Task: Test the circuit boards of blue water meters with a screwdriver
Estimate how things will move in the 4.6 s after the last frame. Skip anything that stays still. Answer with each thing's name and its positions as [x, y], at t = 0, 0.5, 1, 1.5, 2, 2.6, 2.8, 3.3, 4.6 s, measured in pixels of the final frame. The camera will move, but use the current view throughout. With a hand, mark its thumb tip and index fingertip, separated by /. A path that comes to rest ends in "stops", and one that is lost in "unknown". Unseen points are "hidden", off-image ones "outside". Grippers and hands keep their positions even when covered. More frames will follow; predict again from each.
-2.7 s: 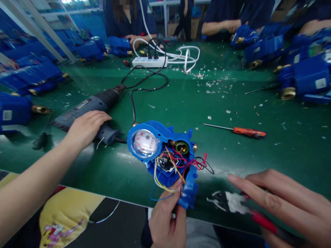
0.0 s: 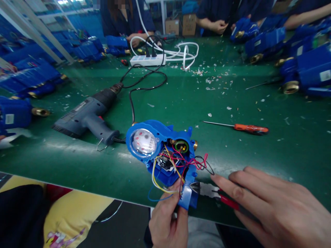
red-handled cutting pliers: [220, 195] [220, 195] [222, 191] [218, 192] [218, 194] [222, 200] [223, 190] [237, 167] [234, 170]
blue cover with LCD circuit board: [189, 189] [190, 190] [190, 190] [190, 189] [190, 189] [190, 189] [189, 190] [190, 194] [188, 200]
right hand: [237, 192]/[215, 182] [240, 198]/[213, 180] [236, 191]/[214, 178] [241, 197]/[213, 178] [237, 196]/[213, 182] [236, 195]/[211, 182] [239, 192]/[216, 177] [233, 174]/[229, 160] [208, 178]/[208, 184]

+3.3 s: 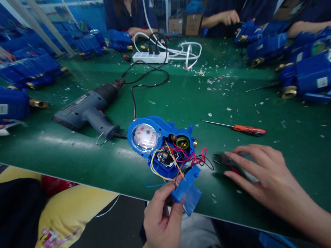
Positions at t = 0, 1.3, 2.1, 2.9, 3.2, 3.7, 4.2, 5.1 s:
red-handled cutting pliers: [234, 165] [233, 166] [233, 166] [237, 165] [243, 184] [223, 193] [236, 185] [269, 165]
blue cover with LCD circuit board: [188, 189] [186, 195] [185, 195] [192, 208] [192, 208] [187, 202] [181, 199] [199, 210]
left hand: [178, 195]/[176, 184] [180, 194]/[175, 186] [176, 196]/[176, 186] [183, 200]/[175, 190] [184, 200]/[174, 189] [181, 200]/[173, 190] [175, 196]/[168, 187] [182, 211]/[173, 177]
right hand: [230, 172]/[226, 158] [207, 174]/[206, 179] [195, 185]/[192, 197] [238, 173]/[235, 158] [246, 187]/[231, 173] [230, 183]/[206, 172] unknown

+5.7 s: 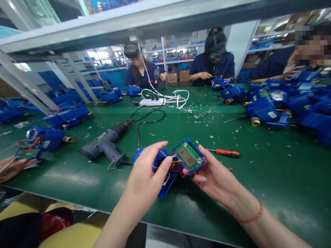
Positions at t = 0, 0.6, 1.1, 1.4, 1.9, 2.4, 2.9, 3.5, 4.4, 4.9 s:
blue cover with LCD circuit board: [189, 156] [158, 146] [141, 168] [142, 173] [142, 173] [145, 186] [149, 203] [144, 203] [130, 197] [130, 196]
left hand: [169, 157]/[169, 147] [157, 148]/[148, 140] [142, 166]/[132, 157] [143, 170]/[129, 161] [144, 168]/[130, 161] [155, 196]/[105, 187] [153, 207]/[135, 185] [158, 205]/[129, 187] [140, 214]/[116, 185] [141, 207]/[114, 181]
right hand: [193, 145]/[183, 152] [162, 140]/[166, 145] [157, 158]/[156, 161] [163, 158]/[162, 165] [160, 155]/[161, 163] [160, 162]/[163, 168] [159, 176]/[162, 181] [155, 171]/[152, 175] [167, 171]/[160, 172] [168, 195]/[161, 190]

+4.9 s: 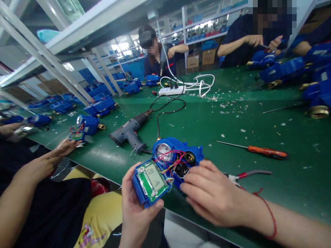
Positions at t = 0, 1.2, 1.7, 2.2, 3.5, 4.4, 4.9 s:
open blue water meter body: [177, 161] [183, 157] [185, 153] [187, 159] [178, 166] stops
blue cover with LCD circuit board: [151, 183] [167, 148] [162, 152] [165, 165] [176, 198] [178, 213] [178, 213]
left hand: [161, 196]/[137, 167] [169, 149]/[157, 137] [166, 157]/[154, 143] [168, 176]/[150, 150] [178, 183]/[171, 171] [172, 179]/[173, 182] [174, 181]/[175, 184]
right hand: [189, 189]/[181, 182] [198, 187]/[193, 183] [209, 165]/[203, 164] [212, 155]/[207, 157] [182, 166]/[186, 172] [185, 169]/[177, 167] [174, 181]/[176, 183]

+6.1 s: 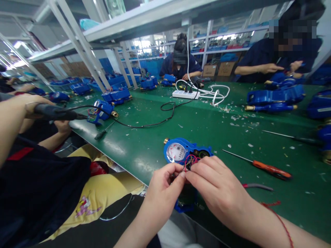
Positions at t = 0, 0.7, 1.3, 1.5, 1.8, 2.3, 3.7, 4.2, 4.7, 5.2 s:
left hand: [188, 171]/[191, 177] [200, 169]/[193, 177] [198, 169]/[195, 177] [198, 168]/[194, 177] [196, 165]/[192, 174] [181, 161]/[180, 172] [179, 167]/[174, 167] [183, 169]/[174, 165] stops
right hand: [194, 179]/[187, 181] [204, 214]/[191, 209] [199, 183]/[197, 189] [198, 179]/[197, 190] [201, 178]/[200, 193] unknown

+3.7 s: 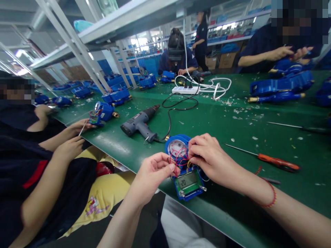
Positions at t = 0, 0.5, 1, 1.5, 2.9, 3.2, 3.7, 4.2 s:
left hand: [180, 164]/[175, 164] [184, 166]/[175, 162] [186, 165]/[176, 162] [185, 164]/[175, 162] [186, 168]/[188, 174] [183, 167]/[185, 173] [184, 165]/[182, 172] unknown
right hand: [191, 156]/[192, 162] [184, 177]/[178, 172] [187, 177]/[183, 179] [202, 242]/outside [189, 156]/[192, 165] [196, 151]/[191, 153] [200, 175]/[191, 170] [213, 175]/[203, 170]

